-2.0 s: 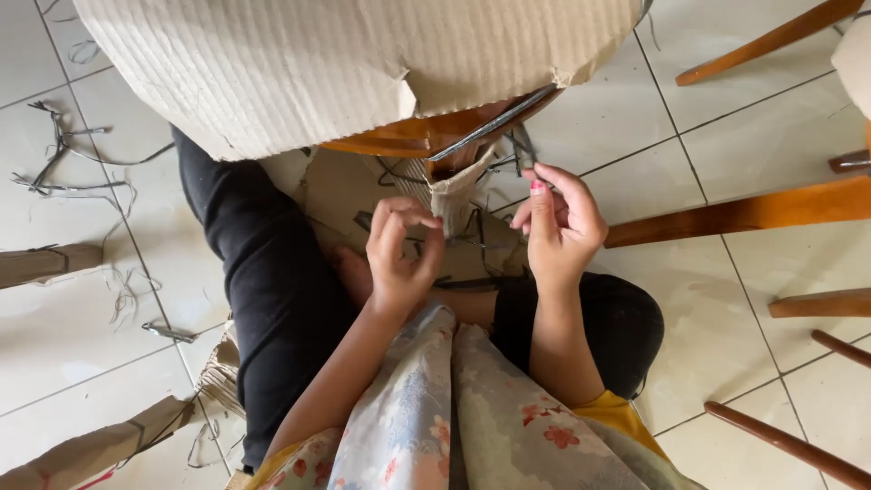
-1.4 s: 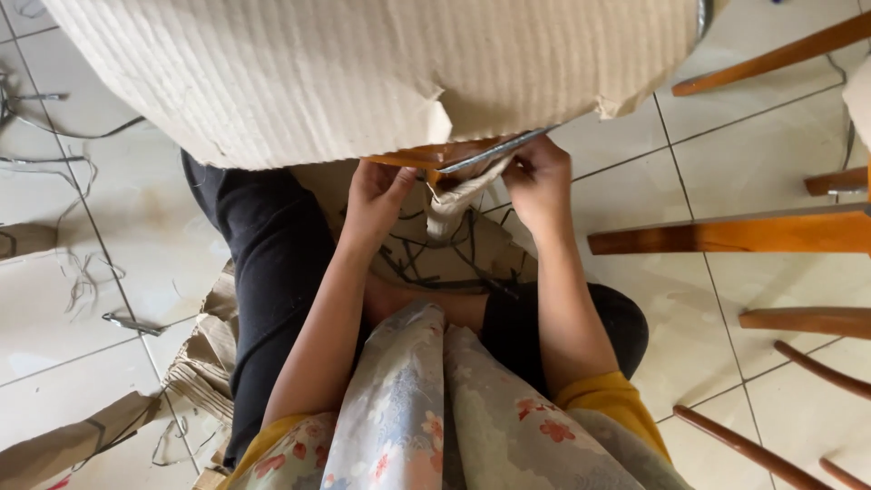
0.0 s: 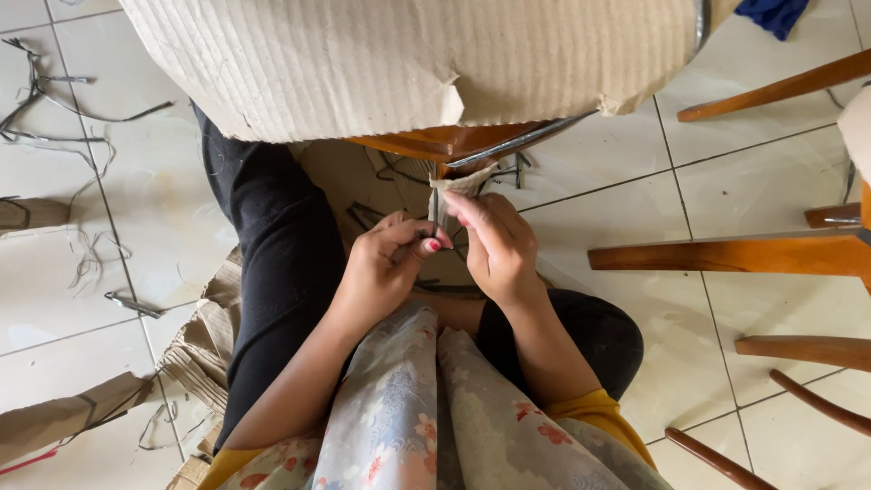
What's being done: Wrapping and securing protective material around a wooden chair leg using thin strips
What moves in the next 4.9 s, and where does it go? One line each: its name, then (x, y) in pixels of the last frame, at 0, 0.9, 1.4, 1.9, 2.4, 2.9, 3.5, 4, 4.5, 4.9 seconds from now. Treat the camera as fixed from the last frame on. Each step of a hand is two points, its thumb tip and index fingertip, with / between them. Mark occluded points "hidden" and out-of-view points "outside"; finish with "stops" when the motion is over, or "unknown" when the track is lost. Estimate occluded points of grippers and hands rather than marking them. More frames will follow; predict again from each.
silvery gray plastic strip: (438, 218) (480, 228) (491, 220) (475, 221) (449, 200) (439, 212) (430, 202) stops
left hand: (439, 247)/(446, 239) (478, 228)/(482, 228) (453, 218)/(479, 221) (465, 205)/(454, 220) (440, 181)/(442, 175) (447, 240)/(444, 217) (414, 209)/(425, 223) (421, 207)/(437, 227) (419, 205)/(435, 225) (414, 203)/(428, 228)
right hand: (466, 205)/(442, 192) (474, 259)/(462, 249) (468, 250)/(498, 205) (472, 224)/(474, 226) (478, 205)/(441, 207) (462, 221)/(438, 225) (453, 206)/(457, 206) (435, 242)/(446, 239) (430, 241)/(444, 238) (445, 247)/(458, 247)

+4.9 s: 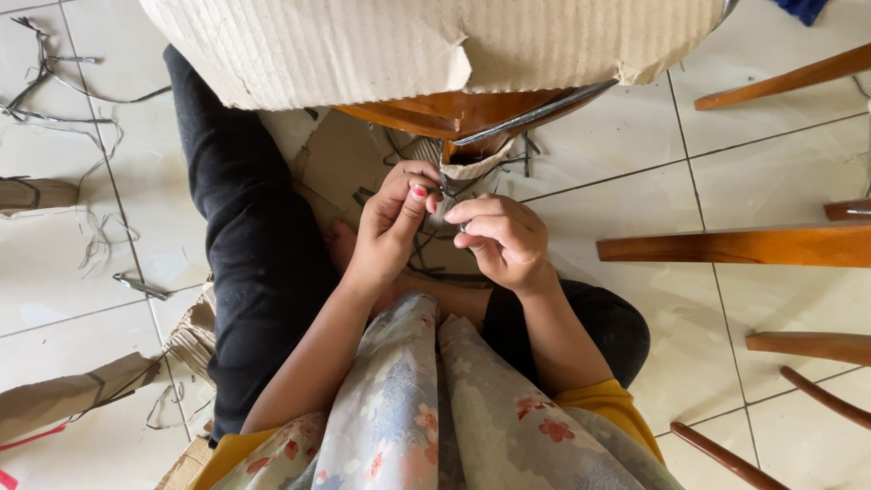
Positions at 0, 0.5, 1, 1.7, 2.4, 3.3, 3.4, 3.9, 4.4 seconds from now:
silvery gray plastic strip: (445, 188) (452, 170) (463, 173) (488, 187) (511, 189) (464, 172) (465, 172) (463, 182) (468, 179)
left hand: (422, 187)/(436, 213) (384, 163)/(395, 193) (404, 157)/(408, 170) (452, 163)/(443, 159) (491, 194)/(499, 198) (470, 162)/(474, 157) (470, 165)/(470, 158) (460, 182)/(458, 177) (467, 185)/(445, 144)
right hand: (453, 233)/(466, 233) (478, 187)/(495, 188) (482, 201)/(499, 214) (499, 218)/(511, 236) (466, 235)/(484, 233) (483, 177)/(472, 180) (481, 176)/(471, 179) (480, 178)/(472, 182) (479, 184)/(477, 190)

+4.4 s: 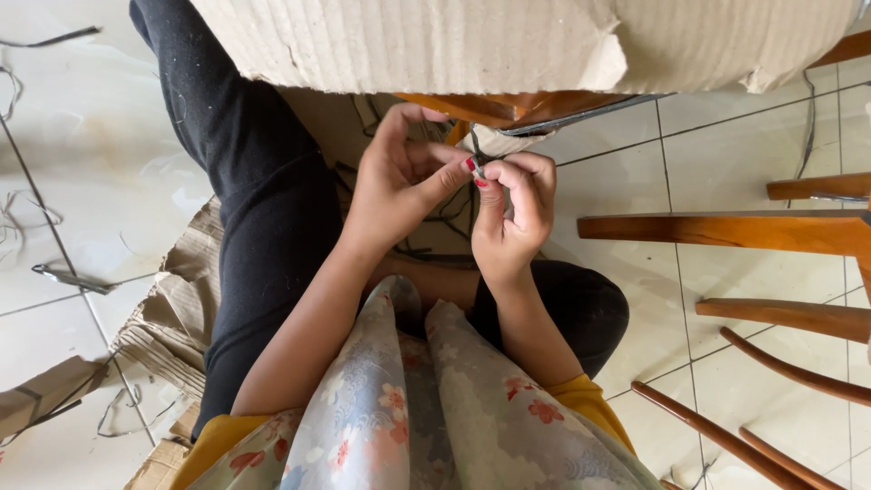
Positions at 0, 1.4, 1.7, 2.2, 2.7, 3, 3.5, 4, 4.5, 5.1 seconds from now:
silvery gray plastic strip: (478, 161) (488, 154) (489, 145) stops
dark gray plastic strip: hidden hidden (470, 188) (463, 176) (499, 163) (498, 161) (496, 157) (494, 153) (476, 162) (480, 157)
left hand: (468, 165)/(444, 114) (452, 147)/(420, 125) (422, 275)/(411, 262) (422, 285)/(416, 261) (411, 247)/(405, 227) (395, 195)/(400, 177) (424, 114)/(428, 106) (410, 147)/(418, 139) (433, 200)/(425, 193) (442, 179)/(454, 180)
right hand: (488, 166)/(484, 172) (538, 168)/(585, 159) (491, 205)/(492, 199) (429, 202)/(444, 196) (492, 175)/(500, 170) (514, 148)/(516, 137) (492, 148)/(480, 150) (480, 142)/(465, 128) (476, 168)/(477, 159) (451, 186)/(447, 173)

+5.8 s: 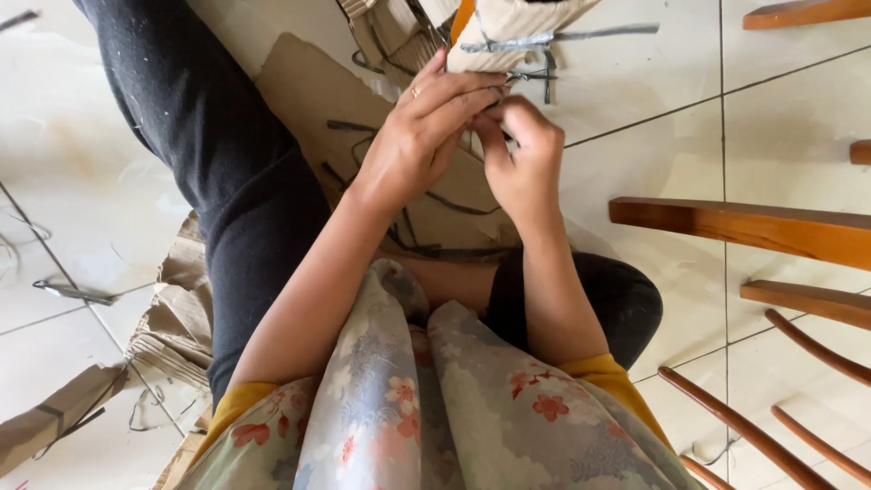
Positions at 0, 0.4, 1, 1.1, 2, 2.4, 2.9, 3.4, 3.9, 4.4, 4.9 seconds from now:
dark gray plastic strip: (493, 109) (461, 147) (487, 135) (488, 134) (504, 138) (499, 127) (509, 137) (500, 141) (499, 139) (489, 133) (503, 120)
left hand: (482, 123)/(495, 96) (486, 138)/(499, 115) (488, 134)/(500, 117) (484, 138)/(501, 115) (487, 118)/(500, 107) (472, 128)/(492, 108) (467, 124)/(492, 117) (443, 135)/(482, 131) (458, 137)/(482, 135) (466, 147)/(485, 141) (466, 154)/(491, 146)
right hand: (480, 125)/(483, 120) (451, 167)/(458, 157) (489, 140)/(506, 114) (498, 145)/(508, 112) (541, 197)/(512, 157) (552, 208)/(531, 211) (516, 156)/(526, 148) (496, 162)/(501, 148) (501, 165)/(511, 132) (490, 158)/(488, 148) (511, 148)/(538, 103)

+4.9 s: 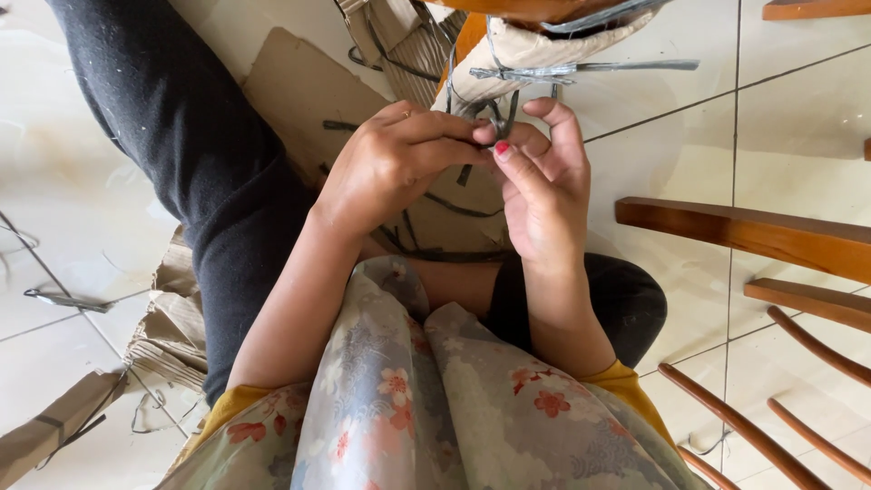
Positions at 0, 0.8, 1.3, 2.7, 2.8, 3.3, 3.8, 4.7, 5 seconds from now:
dark gray plastic strip: (493, 125) (457, 129) (476, 103) (479, 125) (477, 128) (472, 123) (469, 105) (479, 109) (486, 108)
left hand: (457, 160)/(481, 152) (446, 128)/(445, 128) (387, 29)/(402, 64) (473, 115)/(471, 109) (475, 117)/(471, 110) (467, 126)/(464, 108) (464, 117)/(461, 104) (458, 127)/(457, 120) (460, 128)/(464, 104)
right hand: (502, 154)/(528, 107) (454, 185)/(467, 187) (504, 154)/(500, 145) (463, 188)/(467, 185) (451, 188)/(457, 184) (538, 128)/(555, 103) (467, 131)/(476, 122) (487, 123)/(503, 107) (489, 126)/(505, 102)

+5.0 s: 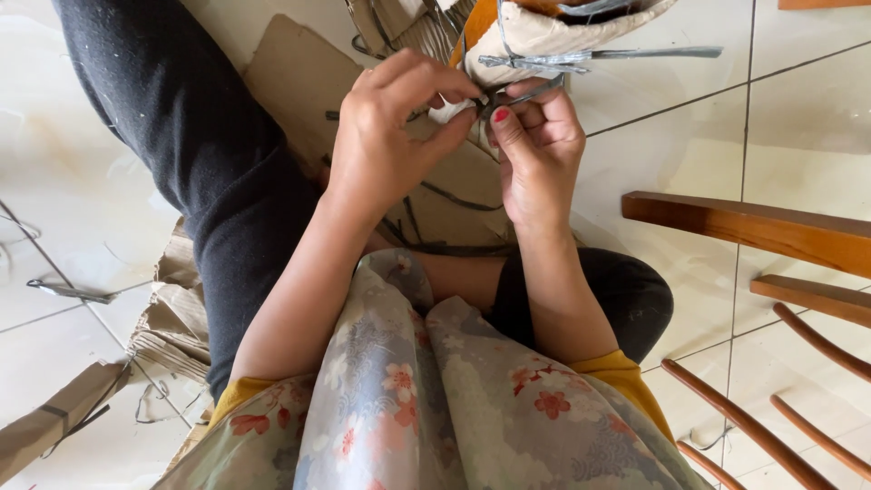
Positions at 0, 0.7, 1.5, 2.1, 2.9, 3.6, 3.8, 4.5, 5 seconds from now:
dark gray plastic strip: (493, 98) (476, 105) (482, 91) (491, 90) stops
thin dark gray strip: (460, 201) (460, 201) (460, 201) (460, 201) (467, 188) (606, 90) (548, 84) (501, 117) (498, 114)
left hand: (466, 119)/(470, 93) (444, 114)/(447, 98) (419, 89)/(436, 66) (391, 120)/(396, 100) (404, 184)/(412, 190) (377, 142)/(390, 122) (373, 113)/(368, 60) (413, 104)/(415, 80) (400, 143)/(399, 145)
right hand: (497, 117)/(513, 92) (489, 124)/(505, 121) (523, 100)/(542, 112) (470, 169)/(469, 156) (501, 184)/(500, 179) (593, 96)/(591, 88) (541, 88)/(533, 82) (496, 99)/(488, 92) (492, 115)/(485, 115)

